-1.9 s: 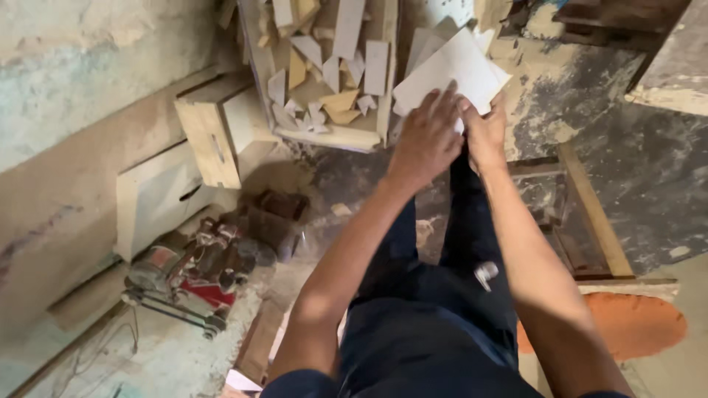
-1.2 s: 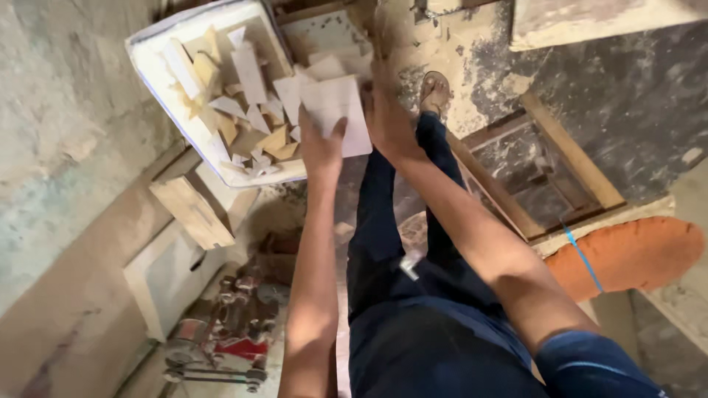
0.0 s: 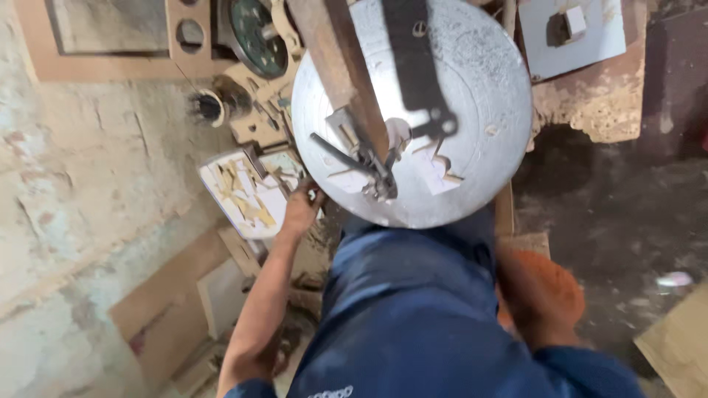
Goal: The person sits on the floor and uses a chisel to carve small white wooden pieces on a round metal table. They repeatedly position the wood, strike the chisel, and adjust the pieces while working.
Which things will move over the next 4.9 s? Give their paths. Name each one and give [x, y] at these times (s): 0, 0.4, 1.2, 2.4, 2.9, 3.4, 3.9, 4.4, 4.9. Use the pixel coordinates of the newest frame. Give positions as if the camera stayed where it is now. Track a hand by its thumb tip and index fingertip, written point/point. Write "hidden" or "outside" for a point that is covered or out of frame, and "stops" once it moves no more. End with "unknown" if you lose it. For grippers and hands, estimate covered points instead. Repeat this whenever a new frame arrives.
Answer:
slanted white wooden piece with blue markings: [348, 179] [348, 179] [348, 179] outside [372, 12] outside outside stops
notched white wooden piece with blue lines: [438, 168] [438, 168] [438, 168] outside hidden hidden hidden hidden hidden
left hand: [324, 185]/[317, 171] [323, 214]/[318, 206] [273, 126]/[272, 120] [343, 28]/[316, 7] [381, 42]/[365, 12] [388, 4]/outside [393, 8]/outside [387, 2]/outside [387, 2]/outside
right hand: [461, 237]/[459, 229] [477, 175]/[477, 164] [487, 14]/[485, 12] outside outside outside outside outside outside

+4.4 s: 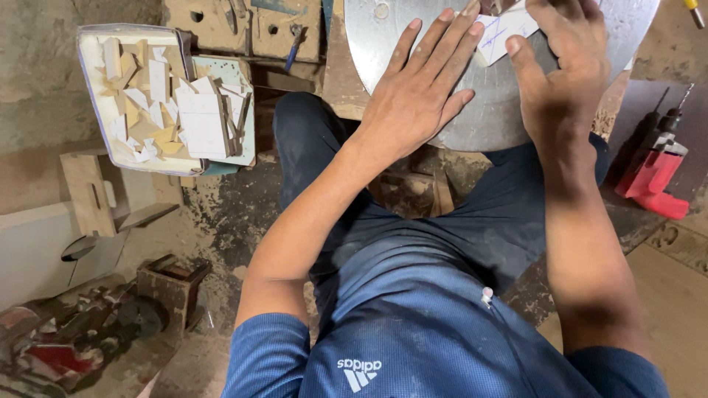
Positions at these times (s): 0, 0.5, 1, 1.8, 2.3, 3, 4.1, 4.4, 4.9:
slanted white wooden piece with blue markings: [504, 32] [504, 35] [501, 33] [510, 27] [504, 27] [511, 19] [512, 13] [513, 10] [508, 13]
left hand: [470, 95]/[475, 27] [468, 94]/[475, 22] [471, 93]/[470, 17] [474, 100]/[476, 13] [478, 97]/[475, 9] [477, 99]/[475, 6] [474, 107]/[474, 5] stops
right hand: [512, 51]/[529, 23] [519, 49]/[530, 19] [512, 38]/[521, 10] [515, 42]/[530, 6] [512, 29]/[528, 5] [514, 27]/outside [514, 26]/outside [517, 22]/outside [515, 19]/outside

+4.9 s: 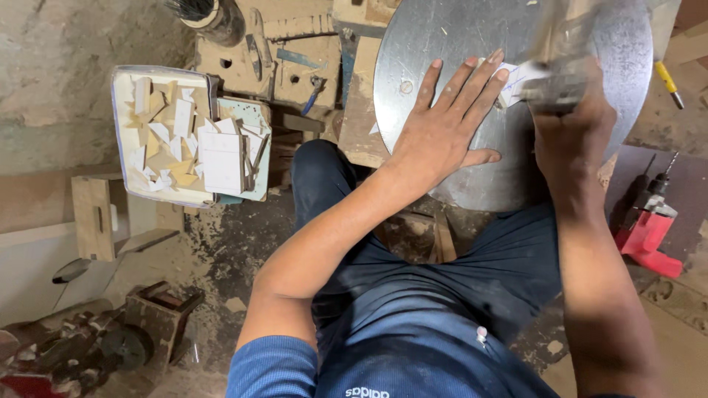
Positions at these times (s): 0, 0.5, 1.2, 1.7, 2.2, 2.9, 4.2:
slanted white wooden piece with blue markings: [520, 81] [523, 78] [524, 78] [532, 79] [492, 162] hidden hidden
left hand: [495, 164]/[500, 73] [501, 164]/[500, 74] [500, 166]/[502, 74] [503, 162]/[507, 69] [499, 165]/[489, 138] unknown
right hand: [534, 91]/[556, 68] [536, 89]/[550, 69] [536, 93]/[553, 80] [547, 90]/[560, 79] [546, 181]/[550, 157] [504, 160]/[513, 142] [524, 142]/[534, 128]

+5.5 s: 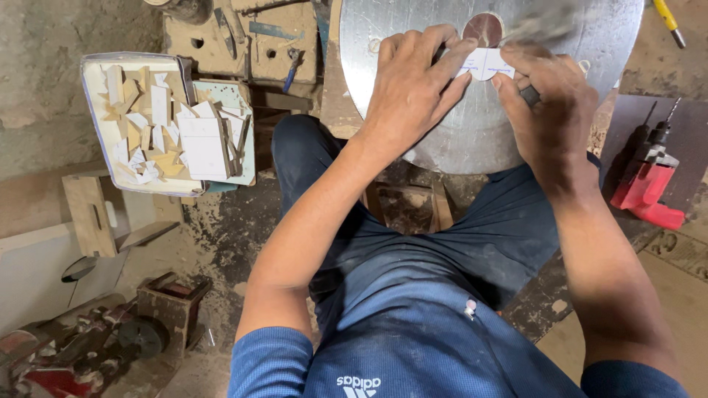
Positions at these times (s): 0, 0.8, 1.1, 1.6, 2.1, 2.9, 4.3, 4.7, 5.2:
notched white wooden piece with blue lines: [486, 64] [488, 64] [490, 64] [490, 60] [486, 58] [487, 52] [483, 48] [486, 43] [390, 118]
left hand: [468, 77]/[470, 43] [470, 75]/[472, 40] [470, 74]/[473, 39] [468, 73]/[473, 37] [466, 69]/[468, 35] [467, 64]/[469, 30] [468, 60]/[471, 24] [467, 57]/[470, 21] [361, 140]/[348, 116]
right hand: [502, 86]/[508, 63] [502, 83]/[511, 61] [503, 84]/[511, 59] [504, 79]/[512, 60] [502, 75]/[512, 61] [500, 71]/[516, 68] [508, 69]/[515, 48] [508, 62]/[517, 38] [544, 132]/[539, 121]

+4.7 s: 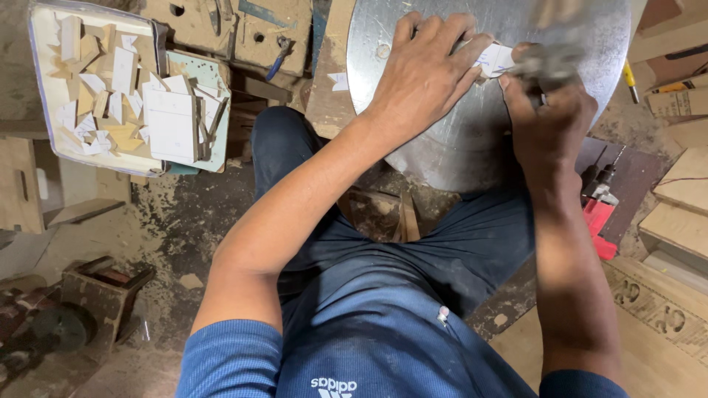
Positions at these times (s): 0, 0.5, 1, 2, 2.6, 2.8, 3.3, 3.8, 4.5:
notched white wooden piece with blue lines: [494, 60] [395, 117] hidden hidden hidden hidden hidden hidden hidden
small notched white wooden piece: [338, 81] [338, 81] [338, 81] [466, 121] [471, 100] [470, 97] [471, 97] [472, 94] [473, 90]
left hand: [476, 69]/[486, 36] [362, 134]/[353, 108] [143, 90]/[127, 90] [450, 136]/[462, 101] [453, 119]/[466, 83] [454, 116]/[467, 79] [455, 114]/[467, 75] [455, 110]/[468, 71] [454, 106]/[466, 67]
right hand: [510, 81]/[522, 60] [535, 150]/[531, 140] [535, 166]/[534, 155] [470, 148]/[487, 114] [485, 130]/[496, 99] [485, 128]/[497, 96] [485, 123]/[497, 96] [487, 122]/[499, 89] [484, 115]/[498, 90]

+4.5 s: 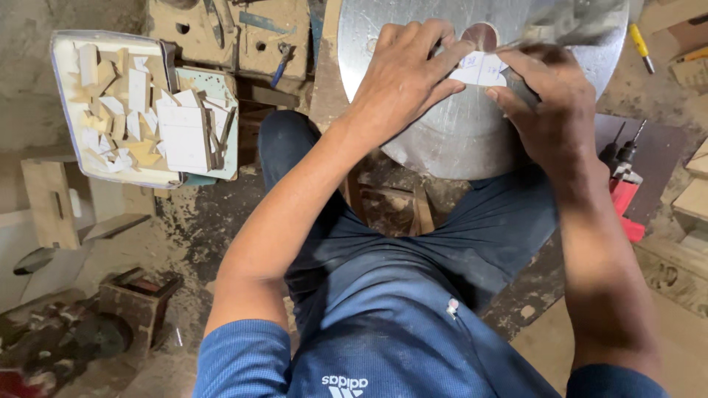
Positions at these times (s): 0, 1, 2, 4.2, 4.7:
small notched white wooden piece: [382, 96] [382, 96] [382, 96] [382, 96] [409, 102]
left hand: [461, 88]/[471, 46] [459, 83]/[468, 40] [462, 78]/[469, 38] [244, 78]/[222, 62] [393, 89]/[387, 61]
right hand: [494, 94]/[506, 67] [490, 91]/[502, 59] [495, 87]/[506, 53] [418, 216]/[416, 206] [417, 215]/[414, 206]

